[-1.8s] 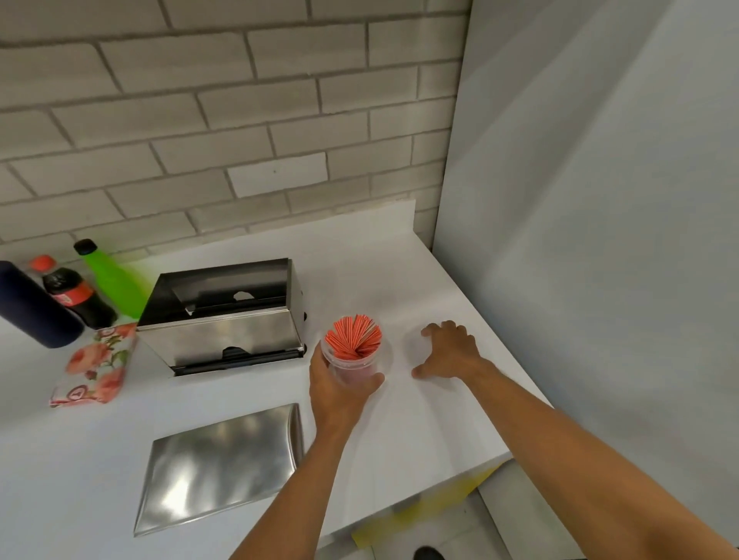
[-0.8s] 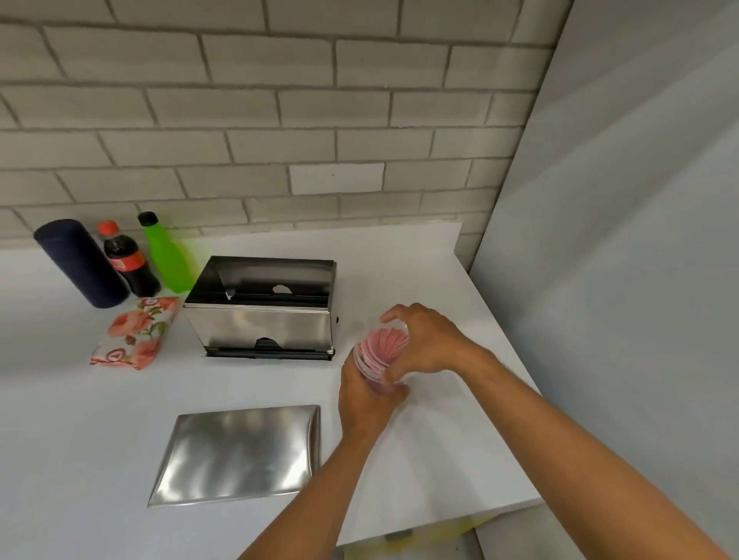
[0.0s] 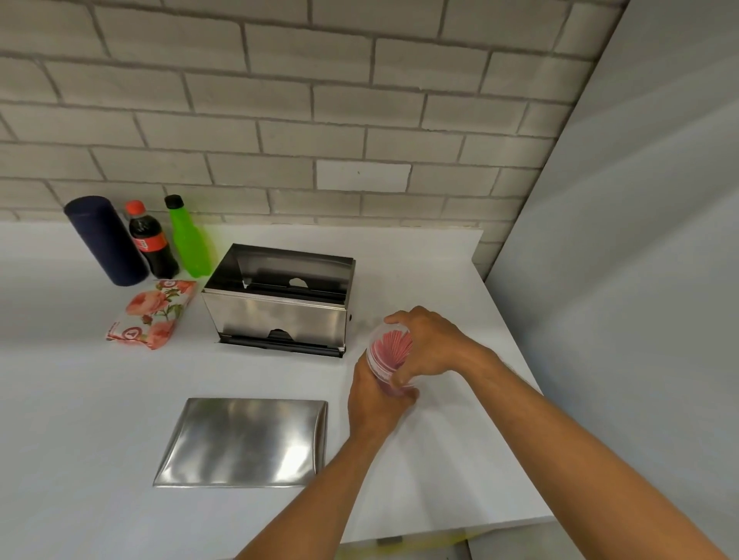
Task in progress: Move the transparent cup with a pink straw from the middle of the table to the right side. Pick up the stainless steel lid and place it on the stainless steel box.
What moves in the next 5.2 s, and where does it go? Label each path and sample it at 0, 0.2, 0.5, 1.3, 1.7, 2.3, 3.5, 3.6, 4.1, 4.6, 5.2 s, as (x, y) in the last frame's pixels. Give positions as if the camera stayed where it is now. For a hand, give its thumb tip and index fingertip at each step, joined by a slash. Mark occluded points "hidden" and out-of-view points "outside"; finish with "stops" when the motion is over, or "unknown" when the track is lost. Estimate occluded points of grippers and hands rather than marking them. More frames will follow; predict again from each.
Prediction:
left hand: (423, 392)/(384, 352) (423, 394)/(387, 353) (422, 396)/(382, 349) (418, 395)/(382, 357) (417, 397)/(382, 359) (415, 397)/(386, 356) (422, 396)/(380, 353) (421, 396)/(380, 354) (419, 404)/(377, 354) (304, 378)/(284, 348) (208, 446)/(172, 451)
right hand: (393, 386)/(386, 317) (393, 386)/(387, 317) (396, 392)/(386, 317) (385, 387)/(384, 322) (375, 390)/(389, 314) (377, 383)/(392, 322) (398, 393)/(377, 323) (395, 393)/(378, 322) (396, 396)/(381, 319) (345, 410)/(320, 322) (297, 504)/(280, 402)

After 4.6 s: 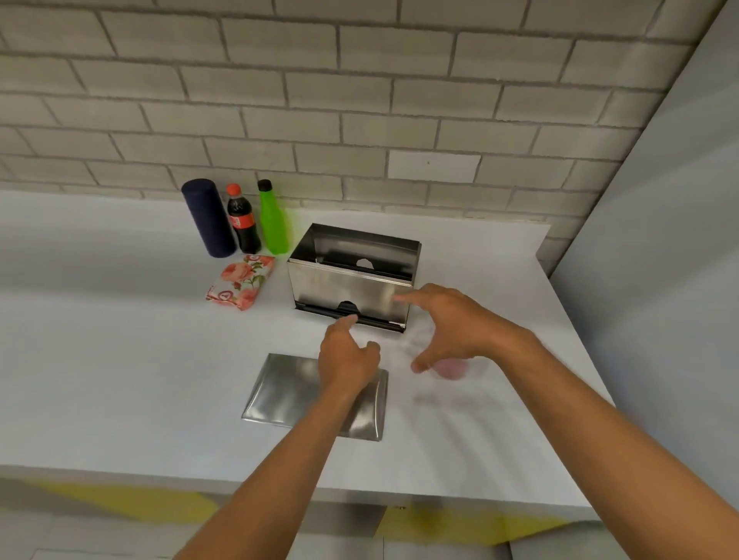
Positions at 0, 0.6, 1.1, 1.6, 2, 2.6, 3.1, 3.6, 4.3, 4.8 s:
flat stainless steel lid: (309, 396) (319, 395) (323, 400) (323, 400) (318, 399) (309, 379) (345, 283) (358, 247) (355, 251) (350, 256)
left hand: (370, 343)/(353, 316) (286, 392)/(257, 393) (284, 384)/(264, 402) (277, 384)/(264, 405) (271, 375)/(258, 393) (267, 351)/(270, 352) (296, 247)/(293, 248) (321, 218)/(315, 229) (318, 225)/(313, 239) (308, 229)/(301, 248)
right hand: (410, 370)/(390, 292) (360, 451)/(347, 365) (361, 454)/(360, 383) (359, 451)/(361, 379) (361, 451)/(361, 379) (364, 443)/(359, 348) (392, 346)/(405, 256) (402, 292)/(405, 235) (392, 282)/(399, 232) (387, 283)/(390, 238)

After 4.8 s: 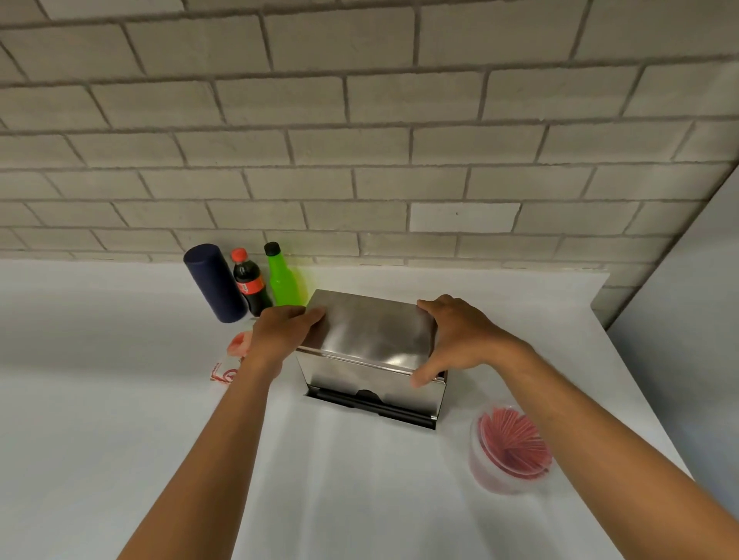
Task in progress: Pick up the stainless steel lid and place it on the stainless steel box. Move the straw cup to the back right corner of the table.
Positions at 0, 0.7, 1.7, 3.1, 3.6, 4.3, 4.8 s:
clear plastic cup of pink straws: (509, 453) (509, 453) (509, 453) (520, 433) (542, 372) (539, 320) (537, 309)
clear plastic cup lid: (515, 439) (515, 439) (515, 439) (530, 415) (550, 356) (545, 302) (542, 292)
flat stainless steel lid: (369, 331) (378, 332) (386, 334) (378, 334) stops
left hand: (319, 308)/(313, 326) (328, 309)/(321, 331) (351, 307)/(339, 298) (514, 423)/(518, 412) (539, 364)/(541, 359) (536, 303)/(537, 309) (533, 291)/(535, 297)
right hand: (415, 383)/(416, 312) (424, 387)/(425, 321) (449, 400)/(469, 313) (544, 437)/(551, 405) (566, 372)/(566, 349) (560, 312)/(555, 296) (554, 302)/(553, 288)

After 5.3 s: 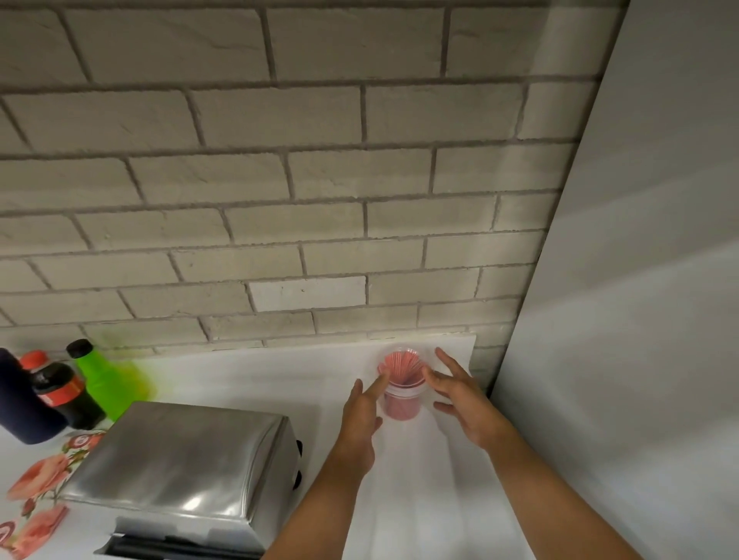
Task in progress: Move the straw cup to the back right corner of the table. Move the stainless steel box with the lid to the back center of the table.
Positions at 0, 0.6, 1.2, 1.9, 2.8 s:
flat stainless steel lid: (179, 460) (179, 460) (181, 457) (214, 422) (254, 375)
stainless steel dispenser box: (199, 521) (199, 521) (186, 512) (221, 475) (261, 420)
left hand: (386, 365)/(362, 375) (250, 397)/(224, 350) outside/(100, 428) (176, 494)/(151, 407) (221, 439)/(201, 367)
right hand: (418, 369)/(431, 347) (323, 416)/(346, 345) outside/(210, 441) (253, 492)/(244, 404) (294, 434)/(280, 357)

